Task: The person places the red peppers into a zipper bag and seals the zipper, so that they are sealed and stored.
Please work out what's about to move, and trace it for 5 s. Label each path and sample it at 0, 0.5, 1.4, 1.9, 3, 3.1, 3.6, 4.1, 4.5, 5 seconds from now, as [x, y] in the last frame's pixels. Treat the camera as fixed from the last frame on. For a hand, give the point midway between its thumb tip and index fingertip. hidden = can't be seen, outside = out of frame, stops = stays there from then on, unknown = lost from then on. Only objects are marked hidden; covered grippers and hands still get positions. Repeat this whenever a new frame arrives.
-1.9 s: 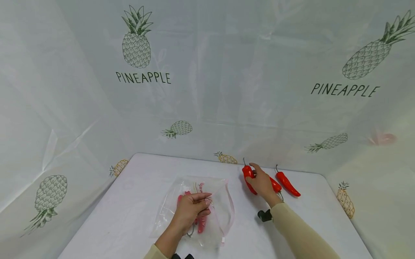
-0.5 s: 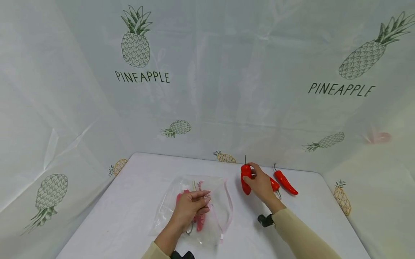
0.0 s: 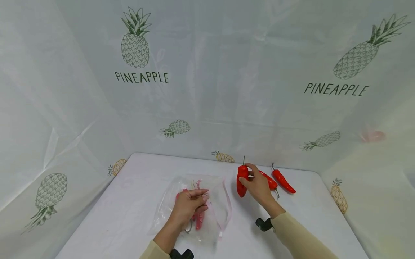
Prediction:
red pepper: [242, 180] [239, 187] [223, 201] [219, 205] [215, 210] [215, 210] [215, 210] [213, 210] [213, 210] [209, 213]
right hand: [245, 174] [243, 181] [227, 196] [222, 200] [218, 205] [218, 205] [215, 201] stops

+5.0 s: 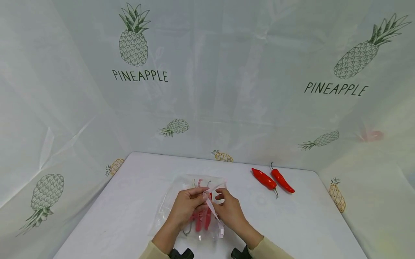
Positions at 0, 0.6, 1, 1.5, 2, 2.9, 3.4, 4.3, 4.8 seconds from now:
red pepper: [264, 179] [264, 179] [264, 179] [264, 179] [264, 179] [264, 179] [264, 179] [261, 180] [255, 174]
right hand: [212, 200] [217, 198] [223, 194] [236, 185] [251, 177] [265, 173] [265, 174] [265, 181] [259, 174]

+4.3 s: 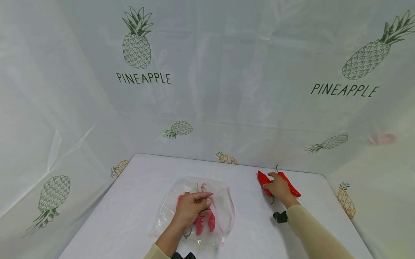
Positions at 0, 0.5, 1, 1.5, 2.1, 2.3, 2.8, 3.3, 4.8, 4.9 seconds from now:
red pepper: [265, 183] [259, 178] [258, 176] [258, 177] [253, 183] [251, 186] [239, 191] [223, 201] [214, 216] [213, 216]
right hand: [270, 184] [264, 177] [262, 175] [262, 176] [259, 181] [256, 183] [246, 190] [227, 201] [218, 205] [218, 206]

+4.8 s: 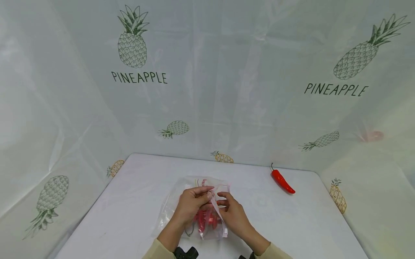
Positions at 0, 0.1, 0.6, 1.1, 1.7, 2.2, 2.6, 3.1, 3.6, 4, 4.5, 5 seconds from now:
right hand: [216, 205] [215, 206] [221, 203] [228, 198] [246, 190] [263, 179] [275, 174] [288, 169] [290, 168] [290, 169] [290, 172] [286, 175]

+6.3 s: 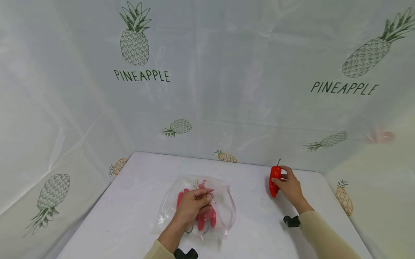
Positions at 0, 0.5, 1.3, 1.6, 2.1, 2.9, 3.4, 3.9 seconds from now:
red pepper: [274, 181] [270, 182] [262, 187] [256, 189] [238, 197] [220, 208] [217, 213] [218, 213]
right hand: [281, 175] [276, 176] [268, 180] [262, 183] [244, 192] [225, 203] [220, 207] [221, 206]

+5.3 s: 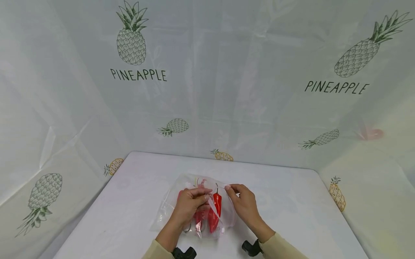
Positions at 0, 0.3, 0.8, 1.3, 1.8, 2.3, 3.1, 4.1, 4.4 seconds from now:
clear zipper bag: [196, 207] [196, 207] [197, 210] [199, 211] [202, 209] [210, 194] [216, 186] stops
red pepper: [215, 212] [215, 212] [215, 212] [215, 212] [215, 212] [225, 208] [219, 198] [217, 201] [218, 202]
left hand: [211, 196] [212, 197] [219, 209] [215, 219] outside [210, 231] [188, 206] [185, 212] [185, 209]
right hand: [228, 191] [227, 192] [234, 189] [238, 187] [238, 185] [248, 185] [256, 207] [252, 214] [253, 216]

